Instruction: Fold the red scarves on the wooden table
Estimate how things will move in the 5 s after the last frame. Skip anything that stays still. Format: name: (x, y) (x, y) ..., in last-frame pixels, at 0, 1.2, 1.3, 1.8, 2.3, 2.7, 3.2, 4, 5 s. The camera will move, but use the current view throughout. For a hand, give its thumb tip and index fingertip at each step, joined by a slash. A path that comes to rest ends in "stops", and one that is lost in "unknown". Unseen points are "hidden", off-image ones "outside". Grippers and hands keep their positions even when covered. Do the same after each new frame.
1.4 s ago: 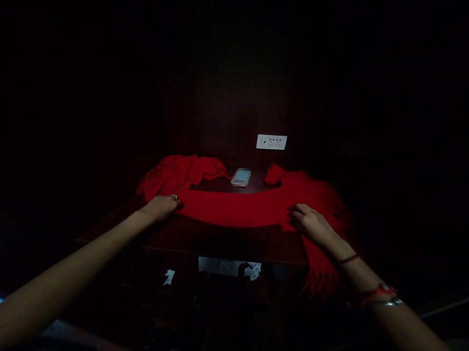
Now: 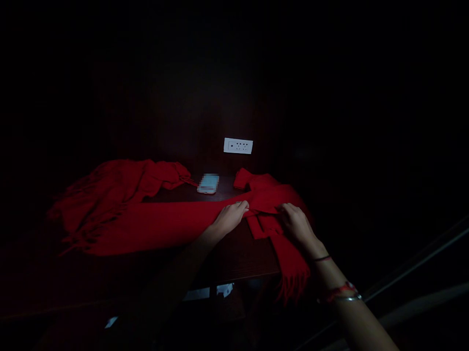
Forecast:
red fringed scarf: (187, 221) (178, 224) (178, 224) (180, 223) (180, 224) (177, 213) (206, 217) (230, 209) (204, 226)
left hand: (247, 210)/(247, 210) (238, 208)/(242, 208) (242, 214)/(249, 212) (245, 223)/(249, 225) (245, 213)/(252, 211) (248, 172)/(250, 176) (247, 184)/(245, 182) (214, 217)/(221, 216) (85, 205)/(79, 204)
right hand: (281, 213)/(276, 211) (284, 215)/(284, 218) (283, 217)/(281, 215) (285, 224)/(282, 221) (295, 210)/(287, 205) (292, 191)/(286, 194) (300, 195)/(294, 193) (314, 199)/(309, 197) (259, 206)/(256, 207)

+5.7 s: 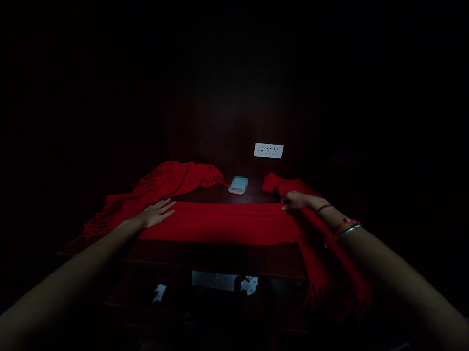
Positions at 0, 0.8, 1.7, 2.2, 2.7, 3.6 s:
red fringed scarf: (234, 223) (234, 218) stops
left hand: (170, 211)/(174, 201) (177, 211)/(181, 203) (201, 211)/(200, 210) (196, 209)/(196, 202) (231, 215)/(228, 205) (217, 204)/(211, 201)
right hand: (283, 207)/(284, 208) (283, 205)/(283, 205) (269, 199)/(269, 201) (281, 219)/(282, 214) (266, 204)/(270, 203) (296, 183)/(289, 177)

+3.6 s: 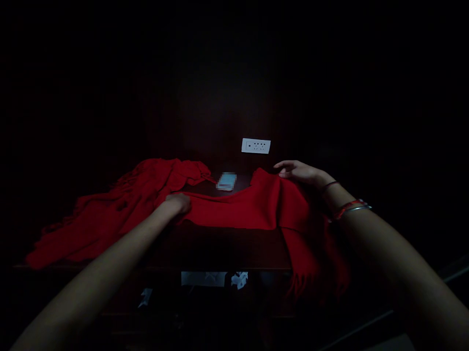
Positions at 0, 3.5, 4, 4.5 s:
red fringed scarf: (224, 212) (217, 206) (216, 205) (215, 212)
left hand: (205, 200)/(198, 198) (228, 197)/(230, 196) (227, 212)/(231, 200) (227, 195)/(227, 190)
right hand: (282, 177)/(275, 171) (256, 187)/(252, 188) (245, 196)/(247, 191) unknown

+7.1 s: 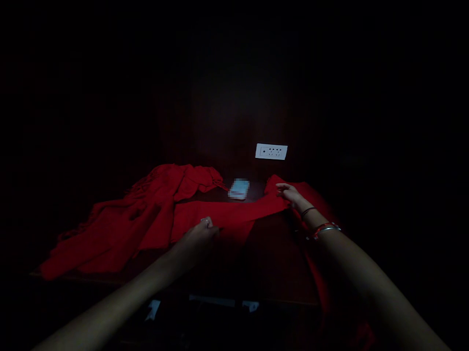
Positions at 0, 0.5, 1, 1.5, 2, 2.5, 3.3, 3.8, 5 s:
red fringed scarf: (224, 218) (225, 198) (221, 219) (223, 222) (223, 222) (226, 221) (233, 232) (245, 231) (237, 230)
left hand: (212, 239)/(219, 236) (209, 218)/(215, 215) (237, 259)/(244, 249) (269, 260)/(267, 245) (268, 255)/(270, 239) (249, 259)/(266, 252) (250, 210)/(256, 199) unknown
right hand: (279, 194)/(275, 185) (277, 186)/(273, 178) (267, 211)/(262, 207) (280, 217)/(273, 217) (279, 218)/(272, 217) (281, 202)/(277, 205) (296, 200)/(290, 200) (305, 199)/(299, 195) (261, 230)/(270, 218)

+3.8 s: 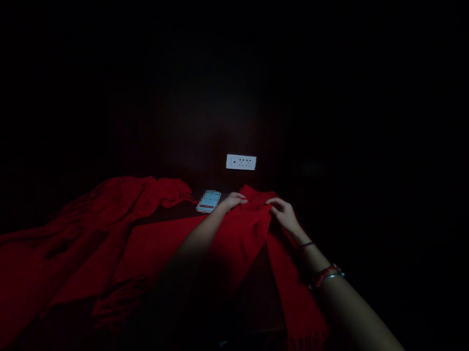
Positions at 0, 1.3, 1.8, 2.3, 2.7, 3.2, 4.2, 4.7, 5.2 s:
red fringed scarf: (213, 249) (204, 249) (204, 247) (195, 243) (198, 240) (194, 244) (199, 242) (188, 251) (176, 244)
right hand: (272, 208)/(266, 204) (230, 246)/(240, 231) (233, 262)/(243, 238) (223, 217)/(229, 197) (223, 226)/(222, 209) (222, 214)/(223, 204) (228, 213)/(225, 201) (203, 227)/(203, 227) (165, 224)/(178, 197)

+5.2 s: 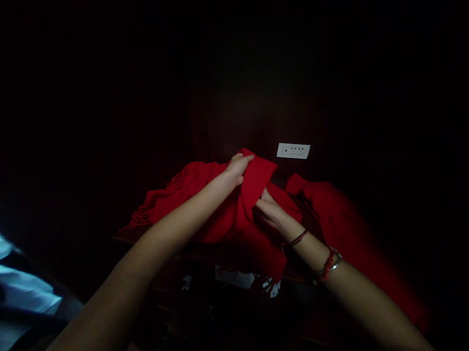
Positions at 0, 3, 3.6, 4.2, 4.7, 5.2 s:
red fringed scarf: (248, 210) (251, 217) (257, 218) (253, 221) stops
left hand: (253, 155)/(256, 157) (240, 198)/(241, 201) (235, 198)/(233, 200) (218, 205)/(223, 205) (226, 197)/(235, 199) (224, 179)/(229, 177)
right hand: (245, 193)/(249, 176) (267, 211)/(265, 207) (301, 224)/(294, 223) (293, 231)/(283, 230) (280, 222)/(280, 222) (291, 240)/(280, 233)

